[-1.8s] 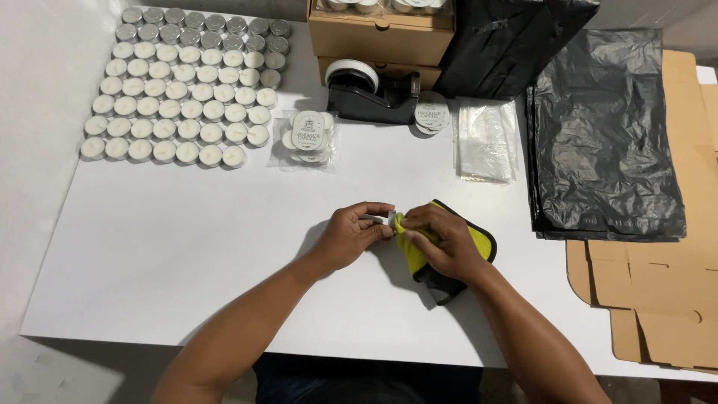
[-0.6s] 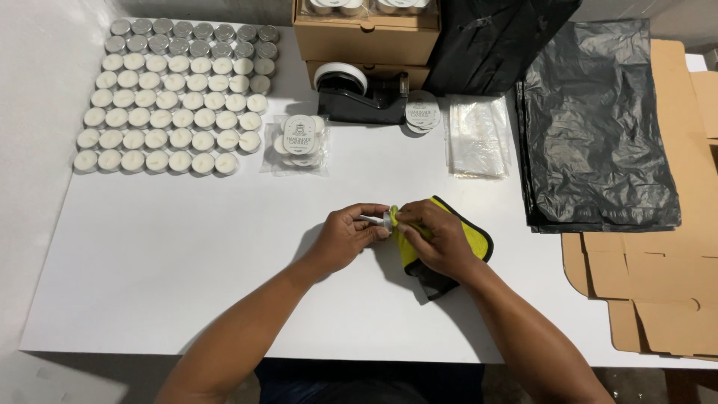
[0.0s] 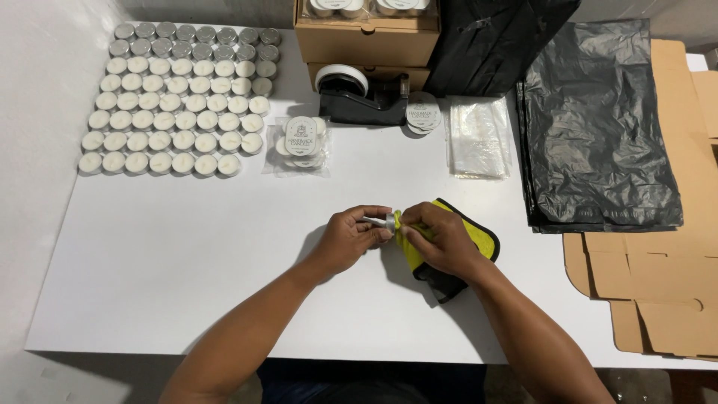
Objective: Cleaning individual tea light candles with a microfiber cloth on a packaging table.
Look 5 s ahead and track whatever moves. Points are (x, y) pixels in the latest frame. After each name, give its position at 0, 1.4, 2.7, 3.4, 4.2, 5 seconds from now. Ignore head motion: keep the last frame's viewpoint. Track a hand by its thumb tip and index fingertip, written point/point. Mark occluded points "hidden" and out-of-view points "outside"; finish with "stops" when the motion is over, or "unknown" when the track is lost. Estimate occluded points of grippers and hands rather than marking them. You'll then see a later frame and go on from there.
right hand: (404, 228)/(405, 224) (407, 223)/(405, 219) (402, 219)/(402, 216) (397, 239)/(393, 236) (403, 231)/(394, 226) (405, 229)/(395, 224)

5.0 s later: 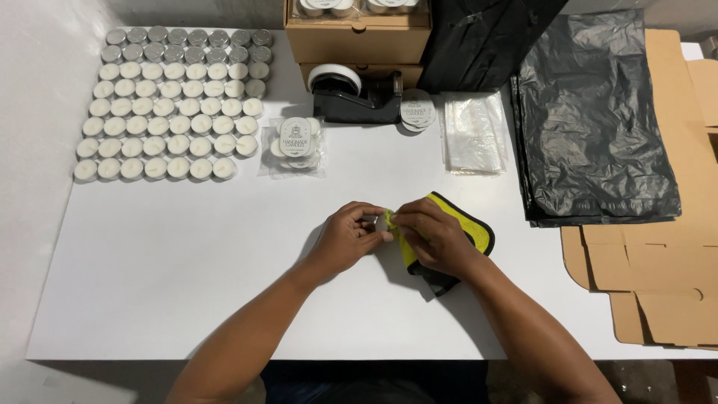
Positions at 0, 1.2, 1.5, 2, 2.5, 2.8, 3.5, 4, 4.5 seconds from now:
right hand: (402, 227)/(393, 223) (403, 231)/(393, 229) (405, 227)/(394, 222) (401, 231)/(392, 214) (403, 227)/(403, 212) (411, 221)/(402, 212) (402, 238)/(394, 233) (403, 227)/(396, 220) (411, 218)/(401, 213)

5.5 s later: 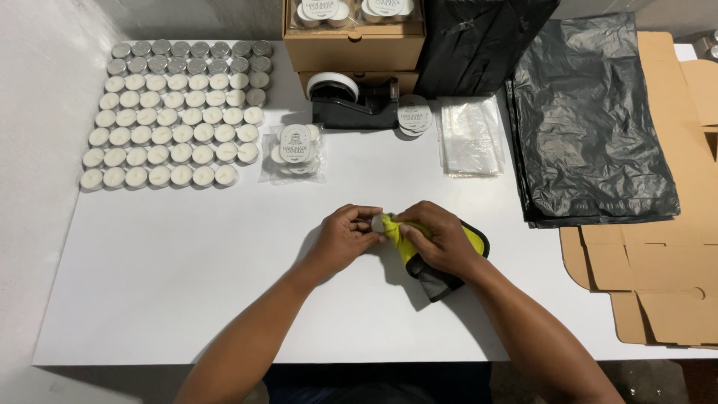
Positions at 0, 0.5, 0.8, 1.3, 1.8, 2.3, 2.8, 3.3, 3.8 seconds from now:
right hand: (402, 223)/(394, 217) (399, 238)/(389, 235) (402, 234)/(389, 228) (399, 229)/(387, 220) (401, 224)/(390, 215) (401, 223)/(390, 214) (397, 237)/(385, 229) (397, 234)/(387, 227) (401, 228)/(390, 219)

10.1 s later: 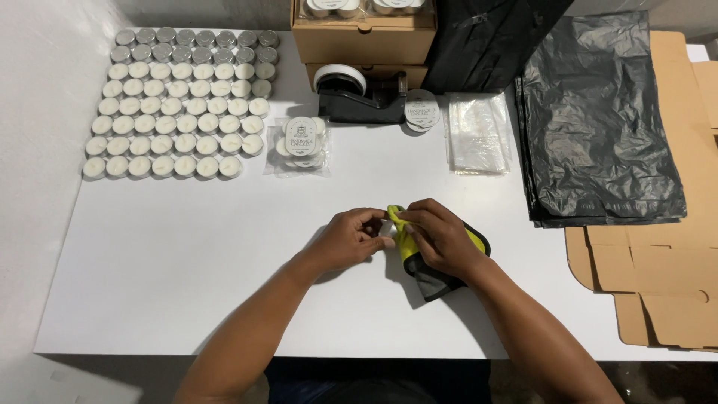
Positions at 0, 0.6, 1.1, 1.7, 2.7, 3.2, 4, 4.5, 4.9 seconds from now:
left hand: (396, 243)/(394, 219) (394, 244)/(389, 220) (385, 243)/(390, 211) (385, 239)/(388, 211) (384, 242)/(385, 209) (387, 245)/(391, 216) (396, 247)/(388, 223) (383, 236)/(388, 211) (392, 244)/(387, 220)
right hand: (407, 226)/(399, 217) (404, 231)/(395, 226) (405, 229)/(395, 222) (403, 234)/(394, 226) (397, 242)/(390, 238) (398, 245)/(389, 243) (405, 223)/(397, 217) (405, 230)/(396, 225) (403, 239)/(399, 219)

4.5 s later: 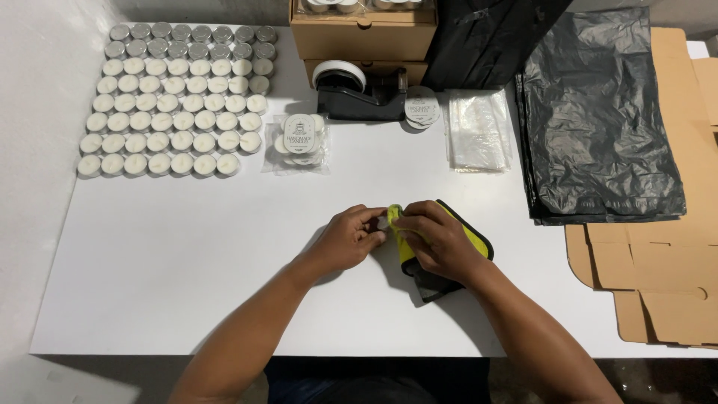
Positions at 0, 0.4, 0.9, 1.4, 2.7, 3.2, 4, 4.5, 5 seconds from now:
tea light candle in metal cup: (383, 222) (384, 229) (380, 228) (377, 223) (381, 223) (380, 226) (382, 224) (382, 225) (388, 207)
left hand: (383, 234)/(388, 210) (392, 242)/(388, 219) (391, 246)/(390, 216) (380, 237)/(380, 208) (379, 236)/(385, 211) (391, 248)/(387, 219) (386, 237)/(380, 203) (386, 244)/(386, 213) (395, 228)/(390, 199)
right hand: (406, 229)/(397, 224) (404, 238)/(399, 218) (408, 243)/(395, 230) (404, 231)/(391, 225) (404, 229)/(394, 224) (401, 233)/(393, 231) (405, 232)/(399, 219) (403, 233)/(401, 223) (425, 230)/(421, 211)

